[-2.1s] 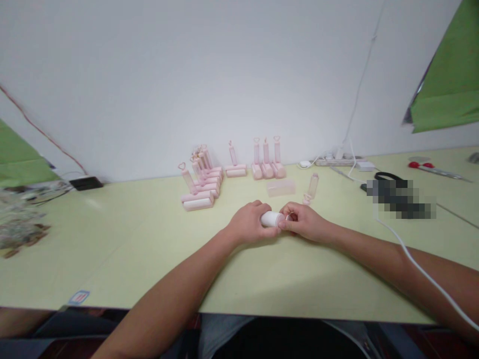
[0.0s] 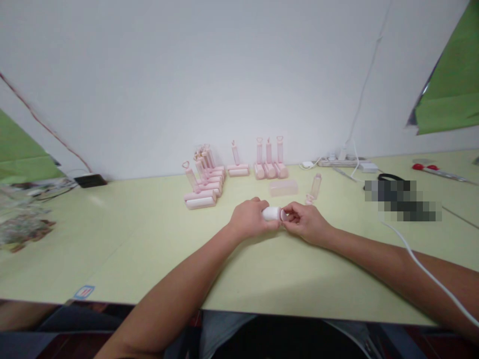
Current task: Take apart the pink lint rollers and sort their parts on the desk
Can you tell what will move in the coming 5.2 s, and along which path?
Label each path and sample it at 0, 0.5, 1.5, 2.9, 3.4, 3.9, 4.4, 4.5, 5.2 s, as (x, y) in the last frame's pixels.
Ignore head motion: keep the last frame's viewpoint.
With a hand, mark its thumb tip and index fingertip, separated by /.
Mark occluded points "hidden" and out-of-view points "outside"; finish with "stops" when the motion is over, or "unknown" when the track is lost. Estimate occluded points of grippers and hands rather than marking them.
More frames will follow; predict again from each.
pink lint roller head with white roll: (273, 213) (270, 211) (263, 209) (264, 211) (263, 211) (262, 209) (260, 208) (259, 206) (259, 204)
clear pink handle tube: (316, 185) (316, 185) (316, 185) hidden (306, 191) (308, 191) (312, 182) (307, 178) (283, 206)
left hand: (280, 224)/(267, 214) (278, 217)/(267, 211) (269, 202)/(267, 208) (270, 204)/(267, 209) (270, 204)/(267, 208) (267, 201)/(266, 207) (266, 199)/(266, 206) (264, 196)/(264, 204) (262, 195)/(265, 204)
right hand: (283, 224)/(282, 216) (286, 215)/(284, 204) (316, 184)/(320, 178) unknown

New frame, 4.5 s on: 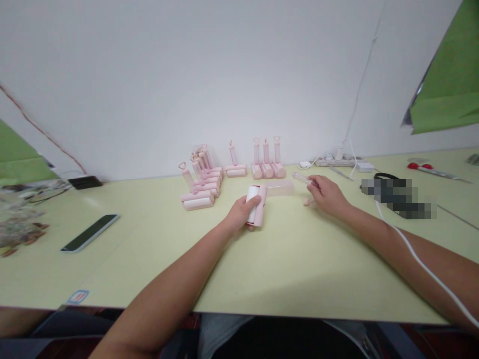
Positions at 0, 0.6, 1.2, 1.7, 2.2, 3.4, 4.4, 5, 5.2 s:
pink lint roller head with white roll: (256, 206) (256, 205) (261, 210) (271, 219) (273, 219) (268, 212) hidden (239, 215) (239, 215)
clear pink handle tube: (303, 178) (279, 208) (281, 213) (284, 220) (286, 223) (291, 219) (284, 220) (276, 225) (275, 222)
pink heart-loop handle cap: (308, 203) (308, 203) (308, 203) (308, 203) (308, 203) hidden (304, 204) (285, 224) (285, 220)
left hand: (261, 197)/(262, 205) (258, 196)/(263, 205) (267, 204)/(265, 206) (279, 216)/(276, 213) (280, 217)/(278, 215) (274, 209)/(267, 203) (278, 230)/(277, 220) (277, 228)/(274, 227) (277, 226)/(275, 223)
right hand: (310, 186)/(307, 180) (291, 214)/(287, 213) (289, 221)/(280, 213) (283, 224)/(286, 234) (285, 229)/(292, 236) (291, 202)/(286, 201) (305, 206)/(305, 202) (288, 228)/(285, 227) (285, 224)/(282, 223)

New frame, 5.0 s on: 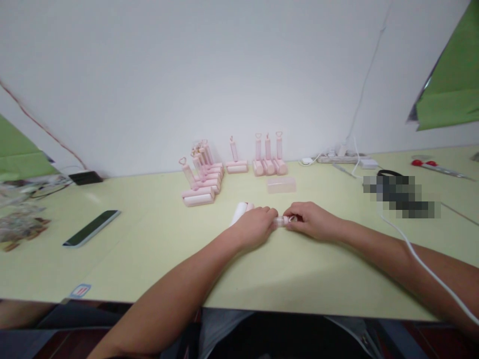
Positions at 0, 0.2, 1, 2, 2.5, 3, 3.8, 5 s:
pink lint roller head with white roll: (242, 211) (242, 211) (242, 211) (242, 211) (252, 220) (253, 217) (256, 197) (256, 197)
clear pink handle tube: (277, 221) (277, 218) (277, 222) (276, 217) (276, 215) (277, 216) (279, 201) (280, 201)
pink heart-loop handle cap: (288, 220) (288, 217) (288, 220) (288, 216) (295, 213) (296, 214) (300, 205) (300, 206)
translucent roller cover: (281, 185) (281, 185) (281, 185) (281, 185) (281, 185) (281, 182) (244, 192) (250, 194)
left hand: (278, 225)/(275, 223) (278, 223)/(277, 220) (276, 226)/(275, 225) (281, 223)/(280, 219) (262, 192)/(261, 187) (276, 191)/(275, 177) (243, 193)/(244, 203) (254, 202)/(253, 202)
right hand: (290, 225)/(286, 224) (286, 221)/(283, 219) (284, 225)/(285, 225) (283, 220)/(285, 223) (290, 214)/(290, 216) (290, 219)/(288, 220) (291, 208)/(290, 207) (292, 209)/(290, 205)

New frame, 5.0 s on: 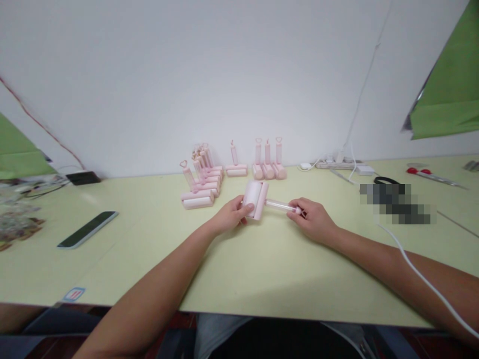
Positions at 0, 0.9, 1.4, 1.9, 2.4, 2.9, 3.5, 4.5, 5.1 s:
pink lint roller head with white roll: (256, 200) (256, 195) (238, 182) (234, 174) stops
clear pink handle tube: (279, 205) (246, 172) (234, 160) (231, 153) hidden hidden hidden (232, 156) (232, 156)
pink heart-loop handle cap: (299, 210) (249, 165) (232, 150) (230, 144) hidden hidden hidden (230, 145) (230, 145)
translucent roller cover: (250, 197) (253, 196) (239, 185) (234, 176) hidden hidden hidden (235, 177) (235, 177)
pink lint roller frame with handle: (257, 165) (257, 165) (257, 165) (257, 165) (257, 165) (258, 164) (259, 164) (266, 193) (249, 200)
translucent roller cover: (258, 175) (258, 175) (258, 175) (258, 175) (258, 175) (259, 174) (260, 174) (284, 198) (289, 194)
white adhesive roll: hidden hidden hidden hidden hidden hidden hidden (284, 196) (263, 202)
left hand: (254, 206)/(253, 206) (254, 199)/(253, 198) (239, 172)/(237, 166) (237, 164)/(232, 157) (248, 144)/(247, 136) unknown
right hand: (291, 213)/(289, 210) (287, 215)/(286, 201) (281, 220)/(277, 214) (280, 220)/(275, 217) (278, 225)/(274, 223) (279, 225)/(274, 224) (280, 220)/(277, 219) (295, 195)/(287, 200) (302, 195)/(300, 189)

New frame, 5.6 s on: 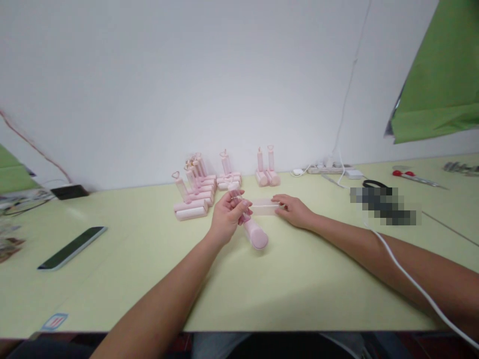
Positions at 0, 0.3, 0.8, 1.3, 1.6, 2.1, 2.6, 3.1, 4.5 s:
pink lint roller frame with handle: (247, 221) (245, 219) (246, 211) (267, 213) (263, 224) (260, 250) (263, 255) (267, 262) (277, 273)
translucent roller cover: (266, 206) (252, 198) (251, 199) stops
white adhesive roll: (256, 234) (253, 231) (259, 218) (286, 213) (283, 220) (279, 237) (278, 240) (277, 242) (275, 228)
left hand: (250, 201)/(245, 194) (246, 198)/(240, 193) (242, 196)/(238, 200) (233, 197)/(234, 196) (244, 212)/(243, 199) (261, 210)/(261, 216) (266, 218)/(261, 223) (271, 221)/(260, 227) (259, 220)/(260, 217)
right hand: (279, 211)/(271, 202) (262, 203)/(256, 196) (260, 228)/(255, 203) (282, 205)/(278, 206) (276, 212)/(273, 212) (266, 230)/(262, 230) (265, 234)/(263, 234) (266, 235)/(263, 228) (268, 221)/(262, 216)

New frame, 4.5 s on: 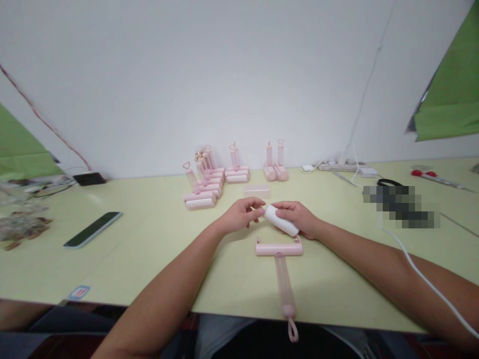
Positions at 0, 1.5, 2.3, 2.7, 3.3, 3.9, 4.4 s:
white adhesive roll: (281, 220) (282, 217) (281, 217) (263, 201) (265, 202) (266, 201) (233, 176)
small pink roll end plug: (266, 209) (253, 209) (251, 215) stops
small pink roll end plug: (296, 232) (296, 229) (295, 229) (279, 207) (280, 210) (281, 208) (280, 205)
left hand: (266, 212)/(266, 210) (258, 214)/(257, 211) (268, 212)/(264, 212) (252, 196)/(249, 200) (254, 198)/(251, 201) (254, 198)/(251, 201) (228, 171)/(227, 173)
right hand: (275, 214)/(269, 208) (277, 209)/(272, 205) (277, 209)/(272, 206) (281, 208)/(273, 202) (280, 208)/(273, 204) (281, 209)/(274, 200) (280, 205)/(278, 200)

